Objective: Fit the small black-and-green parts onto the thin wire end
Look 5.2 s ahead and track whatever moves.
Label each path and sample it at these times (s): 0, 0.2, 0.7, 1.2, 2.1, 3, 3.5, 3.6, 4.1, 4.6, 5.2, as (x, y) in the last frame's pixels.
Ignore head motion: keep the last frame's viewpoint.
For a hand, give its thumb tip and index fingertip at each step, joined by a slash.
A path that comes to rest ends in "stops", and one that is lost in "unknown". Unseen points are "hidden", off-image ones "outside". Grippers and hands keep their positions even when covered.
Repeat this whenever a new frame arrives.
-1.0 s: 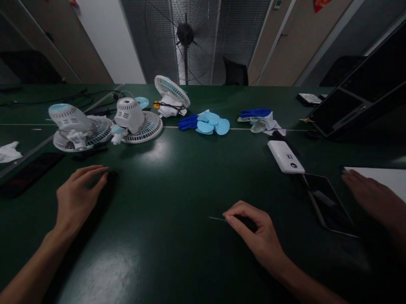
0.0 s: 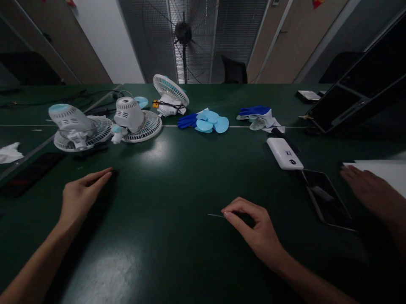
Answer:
small black-and-green part: (115, 171) (115, 171) (117, 172) (118, 174) (196, 218) (201, 218) (166, 190) (136, 180) (108, 176) (108, 176) hidden
right hand: (225, 212)/(222, 216) (225, 213)/(222, 217) (224, 213)/(222, 217) (224, 212)/(221, 217) (219, 221)/(215, 221) (224, 210)/(220, 211) stops

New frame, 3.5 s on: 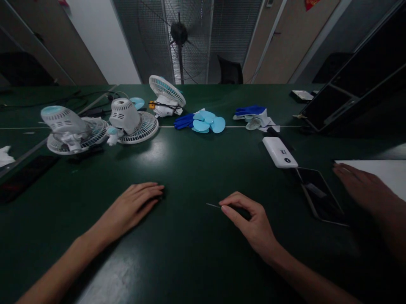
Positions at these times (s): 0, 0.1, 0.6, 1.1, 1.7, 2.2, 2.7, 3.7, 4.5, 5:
thin screwdriver with dark green handle: (227, 209) (226, 209) (226, 209) (226, 210) (226, 210) (226, 210) (226, 211) hidden hidden (247, 242)
small black-and-green part: (162, 191) (132, 182) (103, 179) (103, 179) hidden hidden hidden hidden hidden hidden
small black-and-green part: hidden hidden hidden hidden (101, 176) (103, 176) (104, 177) (105, 177) (107, 175) (140, 187)
left hand: (153, 204)/(162, 194) (128, 191)/(134, 181) (92, 186)/(102, 173) (87, 183)/(87, 178) (98, 183)/(95, 173) (100, 182)/(97, 171) (101, 180)/(97, 170) (103, 181)/(99, 174) (105, 181)/(103, 174) (138, 193)/(140, 186)

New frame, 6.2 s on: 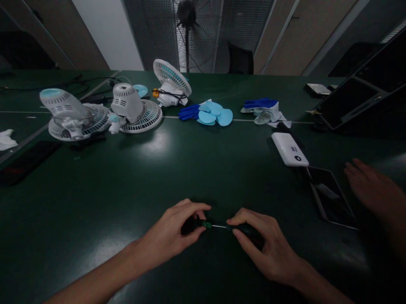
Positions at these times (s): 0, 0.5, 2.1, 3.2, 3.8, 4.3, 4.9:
small black-and-green part: (207, 224) (208, 224) (105, 167) hidden hidden hidden hidden
small black-and-green part: hidden hidden (93, 164) (105, 163) (105, 163) (107, 164) (193, 214)
left hand: (202, 230)/(213, 209) (202, 236)/(214, 223) (94, 172)/(89, 167) (105, 168)/(100, 164) (105, 168)/(99, 164) (105, 167)/(99, 165) (184, 222)/(191, 218)
right hand: (236, 231)/(229, 227) (239, 222)/(233, 219) (238, 222)/(232, 219) (237, 223)/(230, 220) (237, 223)/(230, 218) (237, 224)/(229, 219) (231, 225)/(226, 220)

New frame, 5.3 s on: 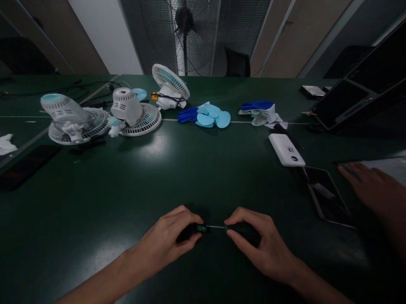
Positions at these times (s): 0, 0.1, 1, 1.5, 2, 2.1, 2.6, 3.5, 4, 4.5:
thin screwdriver with dark green handle: (235, 229) (235, 230) (233, 226) (231, 232) (225, 239) (228, 238) (233, 232) stops
small black-and-green part: (202, 228) (201, 229) (200, 228) (199, 228) (203, 230) (203, 230) (146, 188) (91, 176) hidden hidden
left hand: (196, 236)/(204, 225) (197, 236)/(204, 224) (197, 235)/(203, 228) (197, 234)/(202, 228) (198, 235)/(202, 228) (198, 235)/(202, 227) (137, 194)/(142, 188) (75, 179)/(72, 175) (94, 179)/(93, 171) (87, 179)/(87, 173)
right hand: (230, 231)/(227, 228) (231, 232)/(227, 229) (230, 228)/(227, 224) (228, 235)/(223, 233) (223, 241)/(216, 239) (224, 241)/(218, 239) (230, 235)/(225, 231) stops

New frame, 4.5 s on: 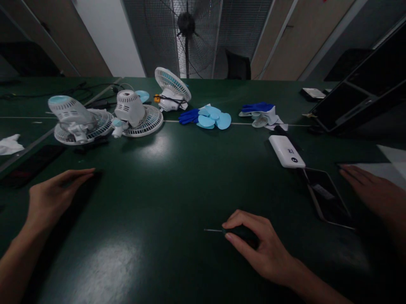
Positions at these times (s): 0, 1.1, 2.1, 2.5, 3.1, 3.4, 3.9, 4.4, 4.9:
thin screwdriver with dark green handle: (232, 231) (232, 232) (233, 228) (234, 222) (228, 225) (232, 222) stops
small black-and-green part: (96, 171) hidden (186, 202) (201, 214) (198, 215) (201, 217) (125, 174) (99, 173) (99, 173)
right hand: (229, 235)/(224, 230) (228, 235)/(223, 232) (229, 231)/(226, 228) (229, 223)/(226, 222) (225, 226)/(222, 223) (229, 223)/(226, 220) stops

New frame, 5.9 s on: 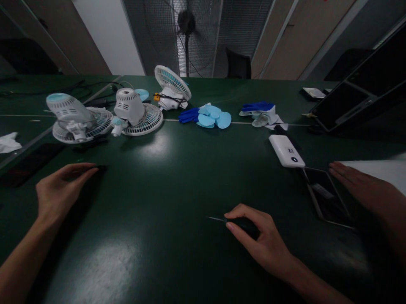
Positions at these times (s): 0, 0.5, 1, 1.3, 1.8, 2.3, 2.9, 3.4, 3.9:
small black-and-green part: (104, 169) (104, 168) (104, 167) (104, 168) (143, 178) (196, 218) (202, 225) (155, 190) (101, 173)

